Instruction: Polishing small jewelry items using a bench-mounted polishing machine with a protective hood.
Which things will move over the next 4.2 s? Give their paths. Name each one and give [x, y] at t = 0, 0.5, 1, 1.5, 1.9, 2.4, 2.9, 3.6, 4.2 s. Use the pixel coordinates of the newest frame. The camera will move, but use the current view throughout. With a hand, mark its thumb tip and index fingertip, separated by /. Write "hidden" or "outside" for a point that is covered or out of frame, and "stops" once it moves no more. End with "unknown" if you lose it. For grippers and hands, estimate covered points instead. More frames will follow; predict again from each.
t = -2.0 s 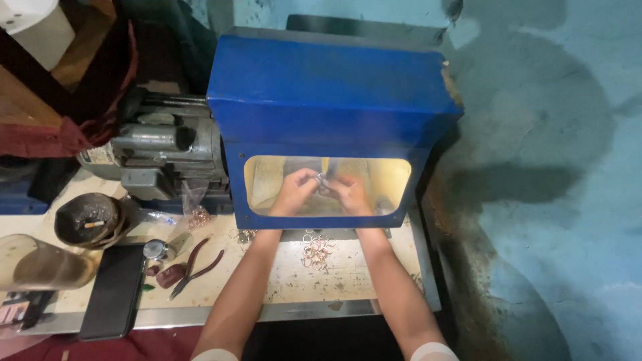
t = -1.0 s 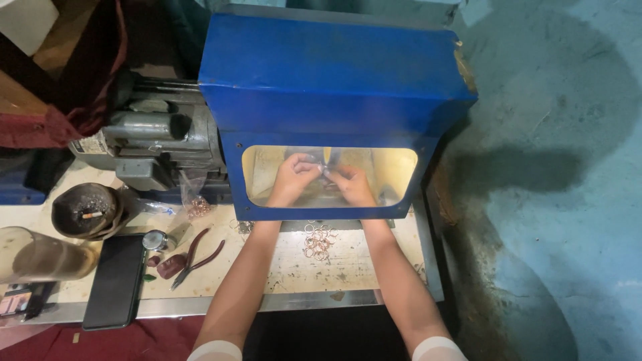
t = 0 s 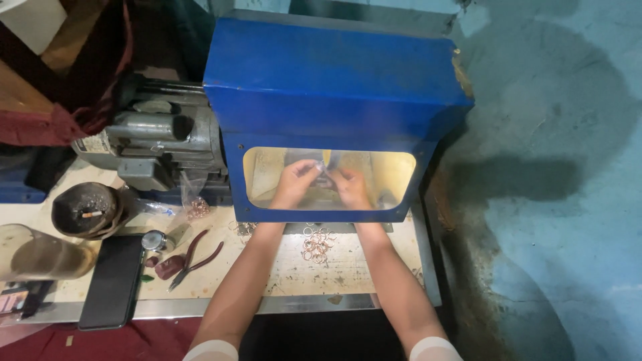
left hand: [324, 167]/[321, 162] [331, 180]/[331, 177] [328, 170]/[328, 165] [328, 174]/[331, 172] [327, 167]/[328, 163] [325, 169]/[327, 168] [331, 177]/[331, 174] [325, 174]/[328, 171] [323, 173]/[327, 170]
right hand: [321, 168]/[320, 172] [328, 179]/[331, 183] [328, 169]/[330, 173] [329, 176]/[332, 178] [329, 172]/[334, 171] [325, 174]/[328, 175] [329, 178]/[335, 177] [326, 176]/[329, 176] [327, 177]/[329, 179]

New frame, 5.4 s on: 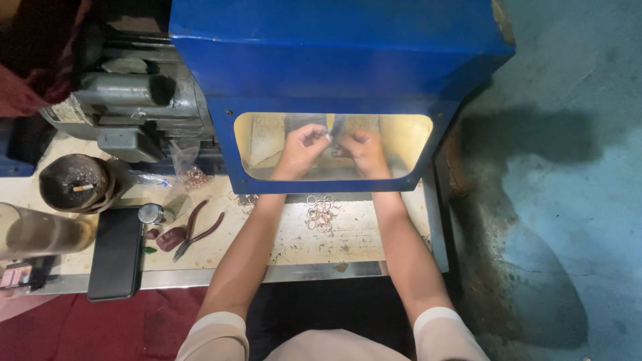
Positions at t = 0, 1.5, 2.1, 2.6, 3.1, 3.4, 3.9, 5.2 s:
left hand: [331, 136]/[331, 131] [296, 205]/[301, 191] [153, 240]/[128, 240] unknown
right hand: [334, 137]/[335, 141] [331, 138]/[335, 134] [331, 136]/[334, 130] [328, 130]/[332, 127] [332, 131]/[332, 128] [333, 131]/[333, 128] [334, 134]/[335, 129] [330, 126]/[335, 143]

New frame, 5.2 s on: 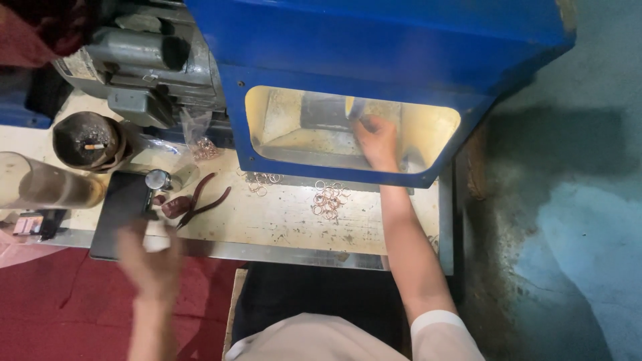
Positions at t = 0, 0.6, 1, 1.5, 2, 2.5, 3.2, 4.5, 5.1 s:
small metal ring: [356, 119] [345, 122] [346, 118] [345, 113] [347, 118] stops
left hand: [164, 220]/[160, 209] [338, 118]/[336, 112] [345, 116]/[348, 112] [341, 113]/[344, 106] [347, 120]/[346, 111] [347, 114]/[345, 108] [337, 123]/[345, 117] [342, 123]/[344, 118] [344, 121]/[343, 114]
right hand: [352, 112]/[355, 131] [342, 128]/[345, 127] [346, 125]/[351, 127] [344, 119]/[349, 118] [346, 123]/[346, 125] [346, 119]/[348, 127] [341, 128]/[342, 126] [345, 125]/[349, 127] [351, 123]/[350, 125]

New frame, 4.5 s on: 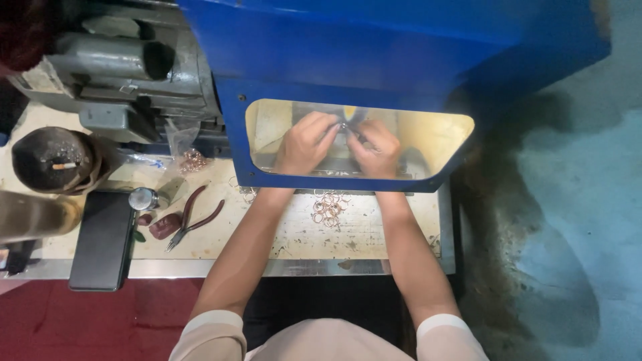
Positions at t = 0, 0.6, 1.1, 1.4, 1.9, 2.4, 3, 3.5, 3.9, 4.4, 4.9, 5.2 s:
left hand: [340, 126]/[342, 120] [342, 122]/[339, 115] [345, 123]/[347, 121] [348, 126]/[351, 122] [340, 124]/[336, 110] [342, 138]/[344, 128] [347, 131]/[344, 124] [344, 123]/[344, 119] [340, 123]/[344, 120] [340, 132]/[344, 128] [339, 126]/[339, 118] [339, 124]/[340, 118]

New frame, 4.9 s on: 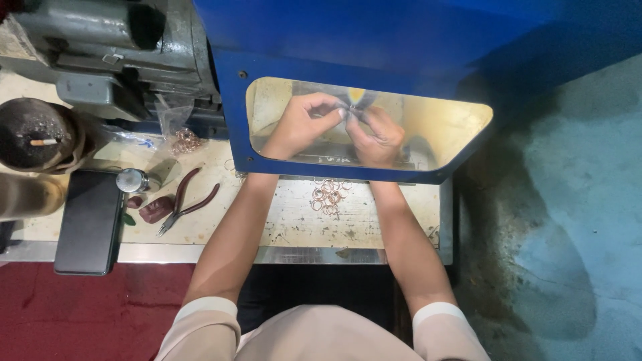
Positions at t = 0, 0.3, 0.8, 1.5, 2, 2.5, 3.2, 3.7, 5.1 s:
small metal ring: [348, 110] [348, 108] [348, 106] [352, 114] [354, 110] [349, 112] [332, 118] hidden hidden
left hand: [348, 110]/[348, 101] [348, 108]/[348, 101] [350, 107]/[350, 103] [348, 112]/[349, 104] [353, 111]/[352, 104] [345, 111]/[344, 103] [324, 90]/[315, 83] [317, 112]/[314, 101] [327, 167]/[328, 161]
right hand: [346, 111]/[348, 110] [349, 110]/[350, 111] [346, 110]/[347, 112] [347, 120]/[350, 119] [353, 115]/[353, 117] [347, 119]/[351, 114] [334, 125]/[337, 121] [332, 167]/[331, 164] [346, 143]/[359, 114]

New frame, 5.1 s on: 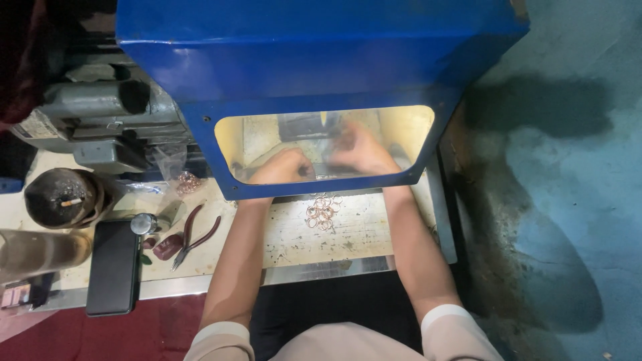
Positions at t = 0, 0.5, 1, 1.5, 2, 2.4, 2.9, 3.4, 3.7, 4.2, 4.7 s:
small metal ring: [332, 160] [316, 134] [322, 129] [324, 125] [321, 125] [321, 121] [321, 125] [323, 129] [320, 129] [318, 123] [320, 129]
left hand: [311, 184]/[313, 179] [312, 131]/[315, 124] [321, 132]/[319, 124] [323, 122]/[324, 117] [318, 122]/[323, 120] [319, 118]/[323, 117] [318, 121]/[321, 118] [322, 124]/[322, 119] [320, 129]/[322, 126] [321, 125]/[323, 118] [321, 124]/[323, 120]
right hand: [326, 160]/[334, 131] [312, 139]/[319, 134] [326, 132]/[327, 130] [329, 126]/[329, 128] [319, 131]/[325, 132] [325, 129]/[333, 129] [323, 127]/[321, 124] [327, 128]/[329, 125] [322, 132]/[323, 128] stops

